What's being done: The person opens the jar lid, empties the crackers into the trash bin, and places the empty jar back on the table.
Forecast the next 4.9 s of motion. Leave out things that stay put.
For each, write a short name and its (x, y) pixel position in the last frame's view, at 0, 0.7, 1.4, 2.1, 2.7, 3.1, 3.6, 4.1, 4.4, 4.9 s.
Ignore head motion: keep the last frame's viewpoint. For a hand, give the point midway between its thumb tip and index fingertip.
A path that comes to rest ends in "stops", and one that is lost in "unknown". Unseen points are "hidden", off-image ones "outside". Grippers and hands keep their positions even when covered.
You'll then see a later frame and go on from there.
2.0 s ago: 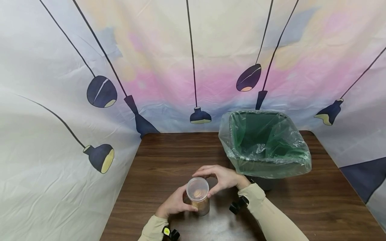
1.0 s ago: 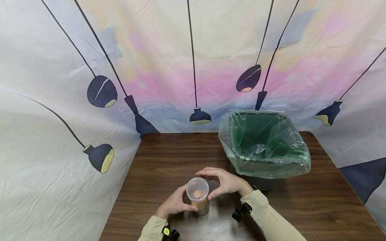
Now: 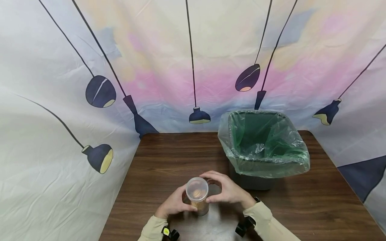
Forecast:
clear plastic jar lid: (197, 189) (197, 189) (197, 189) (197, 189) (197, 188) (197, 188) (198, 181) (199, 179) (202, 178) (205, 179)
right hand: (198, 189) (198, 188) (195, 190) (193, 191) (194, 190) (194, 189) (194, 182) (197, 179) (199, 178) (203, 180)

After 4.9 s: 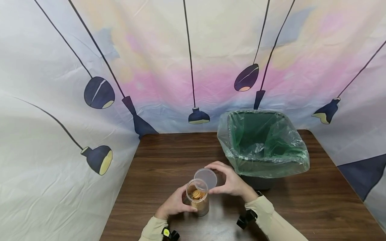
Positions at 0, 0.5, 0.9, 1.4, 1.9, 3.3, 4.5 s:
clear plastic jar lid: (205, 179) (209, 181) (212, 181) (214, 183) (215, 183) (219, 186) (222, 188)
right hand: (202, 180) (205, 182) (208, 182) (211, 184) (212, 183) (216, 187) (218, 188)

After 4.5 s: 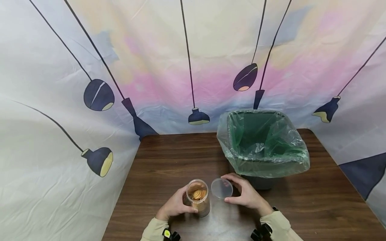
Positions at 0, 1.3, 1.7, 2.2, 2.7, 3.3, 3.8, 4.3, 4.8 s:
clear plastic jar lid: (222, 189) (220, 192) (220, 193) (220, 194) (221, 195) (220, 196) stops
right hand: (218, 189) (217, 194) (217, 194) (217, 195) (216, 197) stops

